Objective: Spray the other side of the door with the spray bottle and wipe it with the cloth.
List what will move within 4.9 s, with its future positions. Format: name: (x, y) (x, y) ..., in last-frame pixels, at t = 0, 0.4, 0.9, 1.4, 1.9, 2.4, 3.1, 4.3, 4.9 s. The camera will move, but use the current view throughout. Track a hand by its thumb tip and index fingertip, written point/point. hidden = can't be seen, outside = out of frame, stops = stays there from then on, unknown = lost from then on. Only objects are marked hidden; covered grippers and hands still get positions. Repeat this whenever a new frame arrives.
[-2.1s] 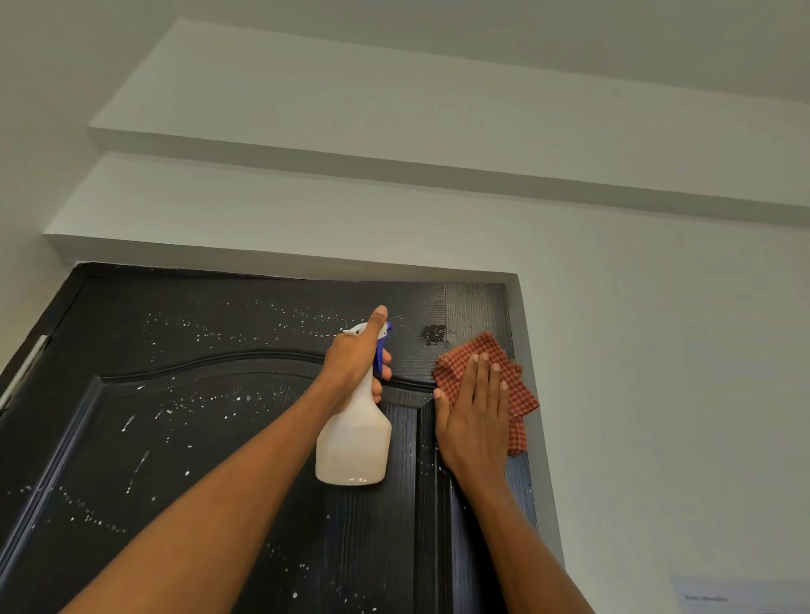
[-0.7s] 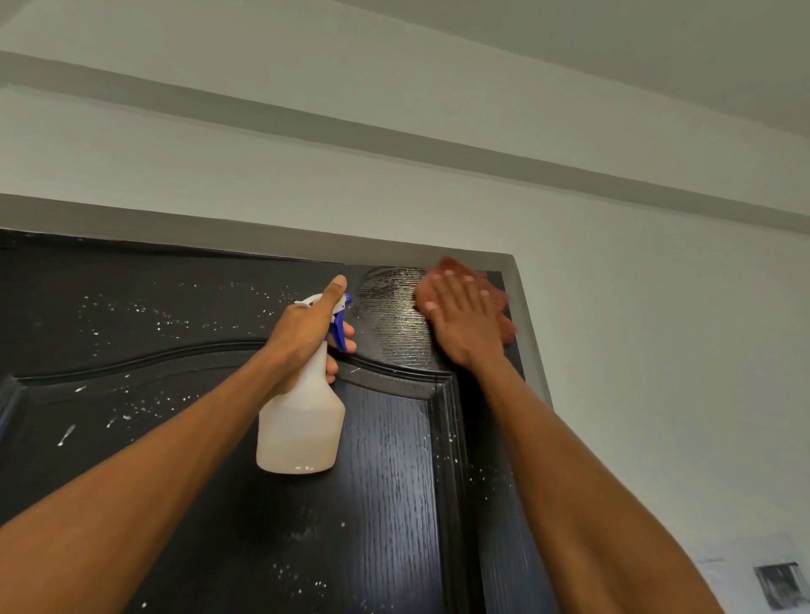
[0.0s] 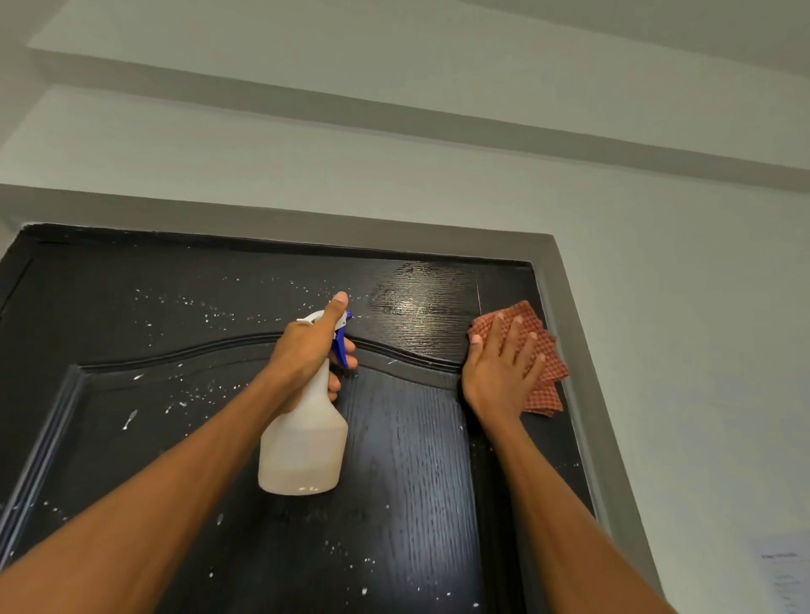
white spray bottle with blue trigger: (308, 420) (236, 407) (152, 406) (62, 413) outside outside outside outside outside
red checkered cloth: (516, 354) (375, 290) (302, 294) (243, 298) (313, 281) (119, 327) (136, 307) (157, 271) (106, 302)
left hand: (340, 294)/(348, 346) (271, 280)/(279, 323) (198, 276)/(212, 327) (111, 274)/(130, 319) (58, 273)/(81, 311) outside outside outside outside
right hand: (470, 337)/(496, 314) (349, 298)/(361, 265) (274, 314)/(265, 285) (193, 307)/(209, 274) (273, 267)/(308, 246) (71, 350)/(77, 310) (80, 308)/(113, 269) (103, 263)/(142, 236) (49, 306)/(76, 270)

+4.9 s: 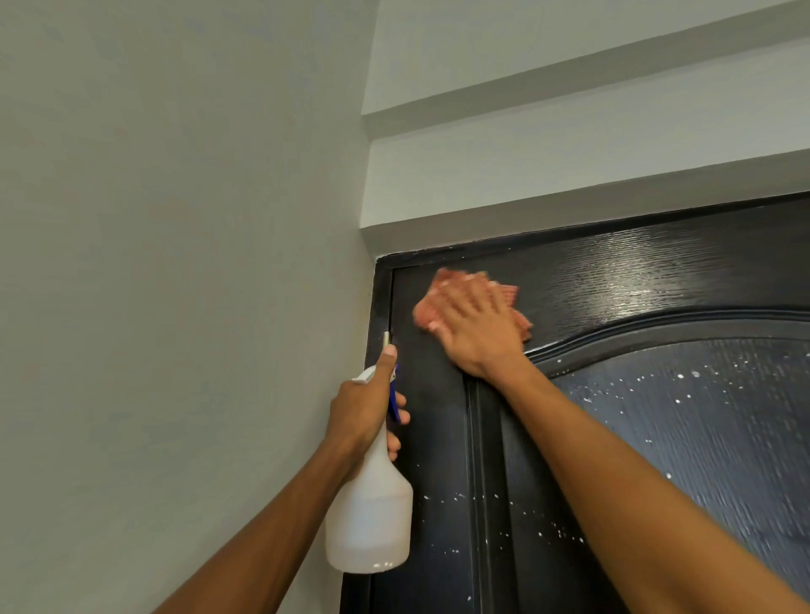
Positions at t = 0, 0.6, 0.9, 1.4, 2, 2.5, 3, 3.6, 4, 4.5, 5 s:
white spray bottle with blue trigger: (372, 489) (352, 580) outside outside (432, 594) (487, 544) (460, 522) (394, 516) (405, 516) (388, 524) (384, 564)
red checkered cloth: (470, 310) (435, 410) (482, 449) (682, 374) (531, 391) (693, 399) (543, 440) (514, 408) (619, 396) (493, 391) (511, 495)
left hand: (390, 348)/(401, 393) (375, 400)/(388, 458) (411, 413)/(416, 479) (456, 397)/(461, 458) (459, 389)/(461, 445) (497, 361)/(509, 428) (484, 350)/(486, 408) (434, 358)/(434, 405) (438, 365)/(445, 412) (412, 370)/(420, 411) (410, 397)/(418, 444)
right hand: (434, 319)/(437, 286) (396, 449)/(387, 405) (474, 476)/(451, 432) (624, 366)/(645, 334) (498, 414)/(496, 368) (628, 403)/(662, 361) (508, 476)/(500, 422) (474, 437)/(474, 396) (566, 391)/(601, 352) (455, 400)/(465, 355) (469, 526)/(480, 466)

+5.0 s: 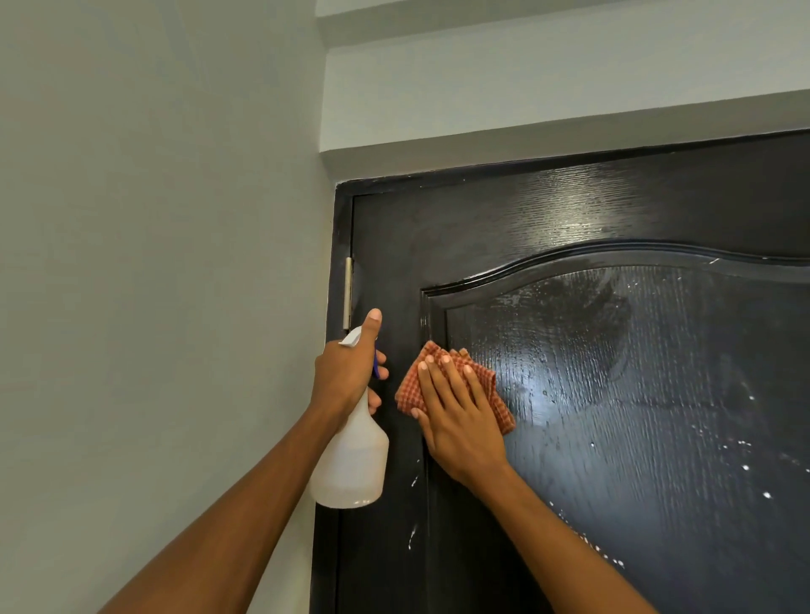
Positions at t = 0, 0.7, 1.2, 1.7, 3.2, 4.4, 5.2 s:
white spray bottle with blue trigger: (354, 438) (341, 518) outside (324, 601) outside outside (407, 597)
red checkered cloth: (453, 389) (450, 433) (439, 382) (449, 443) (403, 423) (483, 502) (565, 411)
left hand: (373, 314)/(380, 352) (353, 387)/(365, 431) (335, 450)/(348, 497) (335, 446)/(351, 491) (317, 558)/(334, 601) (367, 495)/(382, 536) (423, 449)/(435, 492)
right hand: (420, 412)/(430, 369) (414, 462)/(434, 415) (405, 388)/(425, 349) (418, 465)/(433, 419) (370, 446)/(361, 399) (454, 539)/(442, 486) (525, 423)/(533, 370)

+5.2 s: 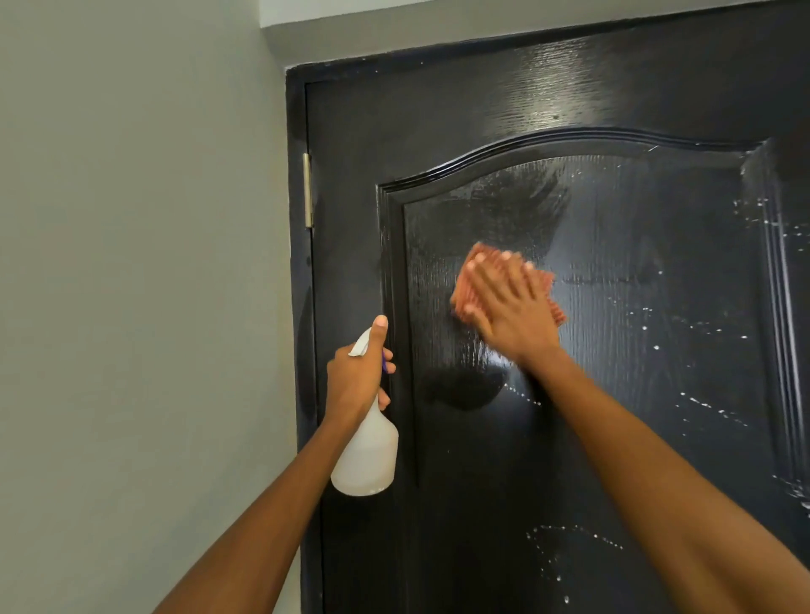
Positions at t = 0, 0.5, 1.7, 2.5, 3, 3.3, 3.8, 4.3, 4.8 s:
white spray bottle with blue trigger: (367, 427) (367, 410) (488, 399) (485, 351) (484, 335) (436, 325) (430, 312) (425, 268) (444, 245)
red checkered cloth: (504, 290) (450, 361) (663, 244) (544, 202) (657, 191) (539, 185) (566, 176) (584, 204) (545, 224)
left hand: (378, 321)/(390, 355) (373, 305)/(387, 341) (499, 284)/(503, 329) (496, 235)/(492, 275) (495, 222)/(495, 263) (445, 210)/(447, 250) (439, 204)/(445, 247) (424, 158)/(441, 206) (461, 134)/(469, 195)
right hand: (470, 302)/(479, 257) (435, 379)/(419, 342) (602, 255)/(620, 216) (512, 226)/(507, 187) (622, 178)/(654, 150) (497, 183)/(513, 152) (535, 172)/(540, 148) (546, 203)/(572, 169) (504, 234)/(517, 194)

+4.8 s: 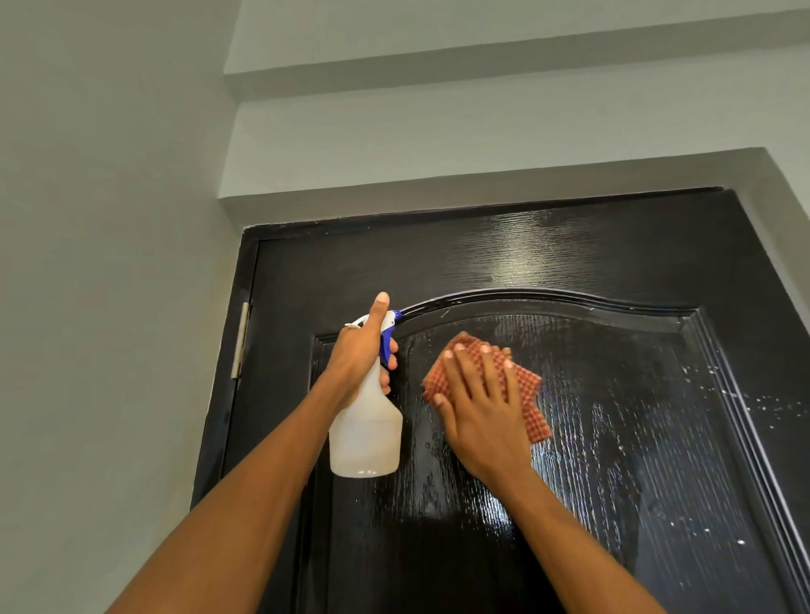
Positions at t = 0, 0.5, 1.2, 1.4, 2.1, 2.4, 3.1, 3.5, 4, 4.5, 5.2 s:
white spray bottle with blue trigger: (367, 410) (334, 424) (359, 432) (386, 438) (538, 442) (581, 454) (651, 482) (688, 439) (668, 430) (641, 458) (681, 520)
red checkered cloth: (486, 385) (450, 340) (461, 334) (510, 328) (653, 345) (745, 359) outside outside (764, 400) (744, 361) (747, 353)
left hand: (385, 295)/(397, 354) (359, 306)/(378, 355) (389, 308)/(408, 365) (415, 315)/(433, 372) (559, 314)/(571, 363) (598, 322)/(609, 374) (678, 339)/(678, 395) (698, 306)/(700, 364) (684, 297)/(682, 353) (656, 328)/(653, 375) (674, 366)/(680, 412)
right hand: (442, 395)/(455, 351) (418, 350)/(421, 322) (427, 351)/(424, 321) (476, 339)/(475, 312) (620, 346)/(612, 318) (704, 359)/(703, 323) (768, 420)/(787, 378) (778, 441)/(798, 400) (712, 400)/(710, 359) (700, 370)/(691, 334) (707, 351)/(721, 313)

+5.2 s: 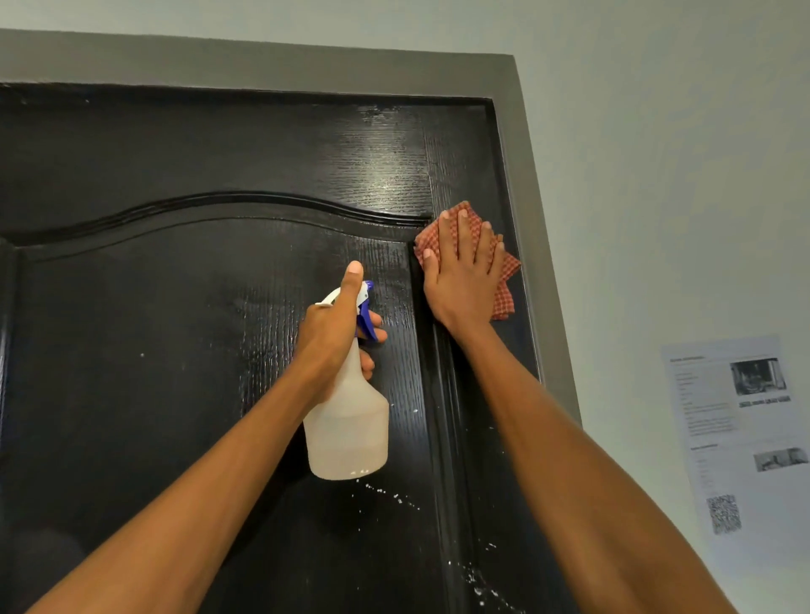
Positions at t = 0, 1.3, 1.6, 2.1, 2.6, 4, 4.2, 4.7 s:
white spray bottle with blue trigger: (347, 399) (279, 538) (222, 556) outside outside outside outside outside
red checkered cloth: (467, 258) (417, 446) (387, 320) (425, 453) outside outside outside outside
left hand: (355, 263)/(376, 308) (296, 382)/(323, 432) (244, 388)/(275, 444) (234, 455)/(267, 517) (213, 544)/(249, 597) (346, 597)/outside (357, 581)/outside (392, 577)/outside
right hand: (435, 256)/(455, 221) (385, 457)/(371, 410) (344, 328)/(354, 284) (386, 468)/(386, 417) outside outside/(476, 566) outside/(472, 564) outside/(514, 590)

